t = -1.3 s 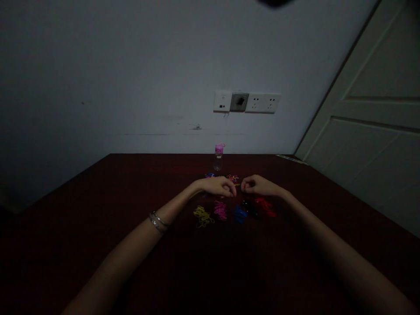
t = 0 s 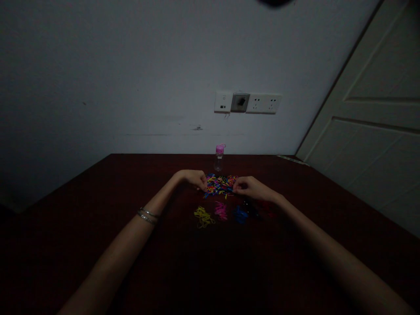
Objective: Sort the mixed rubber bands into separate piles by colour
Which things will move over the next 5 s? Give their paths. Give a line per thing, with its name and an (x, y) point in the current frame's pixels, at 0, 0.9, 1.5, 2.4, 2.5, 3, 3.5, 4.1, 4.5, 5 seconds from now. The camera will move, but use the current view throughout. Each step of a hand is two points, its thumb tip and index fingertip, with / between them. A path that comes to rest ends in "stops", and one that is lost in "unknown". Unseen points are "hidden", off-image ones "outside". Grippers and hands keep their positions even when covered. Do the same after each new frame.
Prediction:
blue rubber band: (205, 194) (205, 194) (207, 193) (236, 206) (237, 206) hidden hidden hidden hidden hidden
left hand: (205, 192)/(204, 192) (205, 199)/(203, 197) (204, 197)/(205, 197) (231, 206)/(236, 208) (231, 204)/(236, 206) (224, 186)/(225, 187) (203, 167)/(203, 168) (205, 167)/(206, 168) (219, 178)/(219, 178) (239, 190)/(237, 189)
right hand: (235, 192)/(235, 193) (245, 195)/(242, 198) (246, 192)/(242, 194) (248, 207)/(241, 206) (248, 207)/(241, 207) (252, 207)/(247, 209) (244, 189)/(242, 187) (244, 191)/(238, 186) (248, 187)/(242, 181) (241, 183)/(237, 176)

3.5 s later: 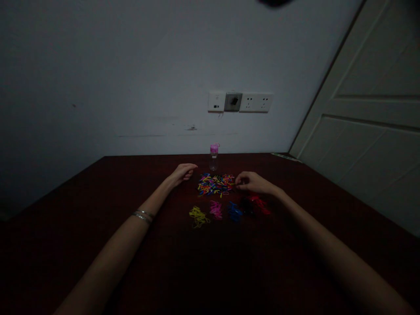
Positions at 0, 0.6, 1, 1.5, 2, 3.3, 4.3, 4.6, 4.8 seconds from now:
yellow rubber band: (221, 195) (221, 195) (221, 195) (221, 195) (221, 195) (221, 195) (203, 211) hidden hidden
left hand: (197, 167)/(197, 168) (200, 167)/(200, 169) (213, 177)/(213, 178) (232, 189)/(231, 188) (225, 181)/(224, 182) (210, 190)/(209, 192) (195, 197)/(196, 196) (197, 200)/(197, 197) (197, 200)/(198, 197)
right hand: (239, 188)/(237, 186) (238, 190)/(232, 185) (242, 186)/(236, 180) (234, 182)/(231, 175) (239, 183)/(235, 176) (227, 194)/(222, 193) (206, 212)/(204, 213) (214, 198)/(211, 198) (224, 188)/(221, 188)

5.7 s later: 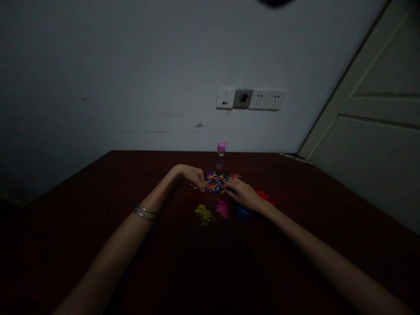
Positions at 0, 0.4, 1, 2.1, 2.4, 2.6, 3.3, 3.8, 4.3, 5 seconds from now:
yellow rubber band: hidden (227, 183) (225, 181) (206, 205) hidden hidden hidden hidden hidden hidden
left hand: (204, 193)/(202, 194) (205, 191)/(203, 194) (222, 189)/(223, 187) (221, 183)/(220, 184) (222, 183)/(220, 185) (224, 185)/(221, 187) (248, 202)/(251, 203) (232, 177)/(236, 176) (204, 164)/(206, 164) (204, 182)/(205, 184)
right hand: (228, 192)/(223, 189) (230, 186)/(226, 184) (227, 182)/(225, 178) (210, 205)/(206, 199) (217, 199)/(211, 193) (238, 171)/(235, 169) (252, 170)/(247, 167) (248, 181)/(244, 179) (243, 183)/(238, 180) (216, 200)/(210, 197)

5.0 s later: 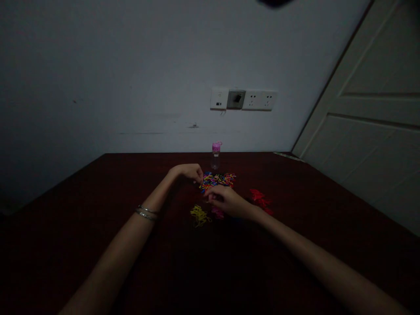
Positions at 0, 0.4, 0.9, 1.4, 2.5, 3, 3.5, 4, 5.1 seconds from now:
left hand: (200, 183)/(201, 185) (200, 195)/(200, 193) (200, 191)/(201, 192) (194, 185)/(196, 187) (222, 196)/(227, 199) (208, 184)/(211, 186) (206, 192)/(208, 192) stops
right hand: (212, 201)/(205, 198) (219, 191)/(213, 188) (236, 178)/(231, 175) (238, 179)/(233, 176) (234, 189)/(228, 187) (234, 192)/(226, 190) (232, 190)/(225, 188) (235, 193)/(227, 191) (234, 186)/(229, 182)

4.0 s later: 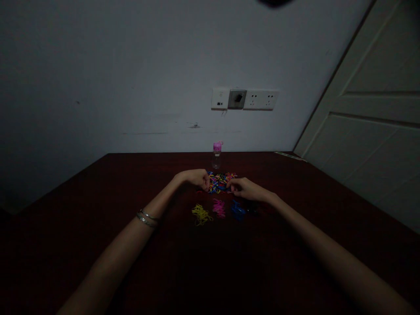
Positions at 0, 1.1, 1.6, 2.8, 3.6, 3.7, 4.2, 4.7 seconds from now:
left hand: (205, 190)/(208, 192) (207, 191)/(210, 193) (223, 198)/(227, 200) (194, 191)/(195, 191) (222, 183)/(223, 187) (223, 184)/(224, 187) (224, 187)/(224, 189) (217, 180)/(218, 182)
right hand: (236, 193)/(228, 190) (235, 185)/(230, 182) (237, 184)/(232, 181) (227, 190)/(222, 186) (229, 188)/(223, 179) (228, 188)/(223, 180) (228, 188)/(223, 179) (237, 180)/(233, 172)

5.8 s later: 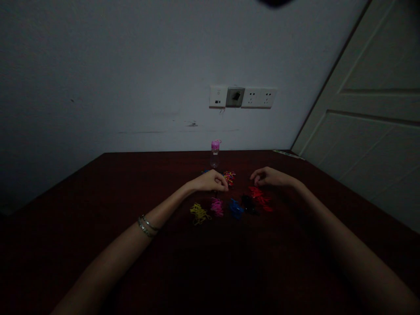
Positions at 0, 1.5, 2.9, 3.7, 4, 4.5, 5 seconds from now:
red rubber band: hidden hidden (198, 192) (197, 192) (201, 189) (254, 189) hidden
left hand: (227, 191)/(227, 192) (228, 190)/(229, 191) (204, 178)/(205, 180) (195, 192)/(197, 193) (198, 190)/(201, 192) (249, 185)/(252, 187) (226, 168)/(227, 167)
right hand: (258, 185)/(251, 181) (249, 182)/(243, 183) (239, 189)/(232, 188) (246, 184)/(241, 185) (247, 180)/(243, 180) (255, 174)/(251, 174) (248, 177)/(244, 176)

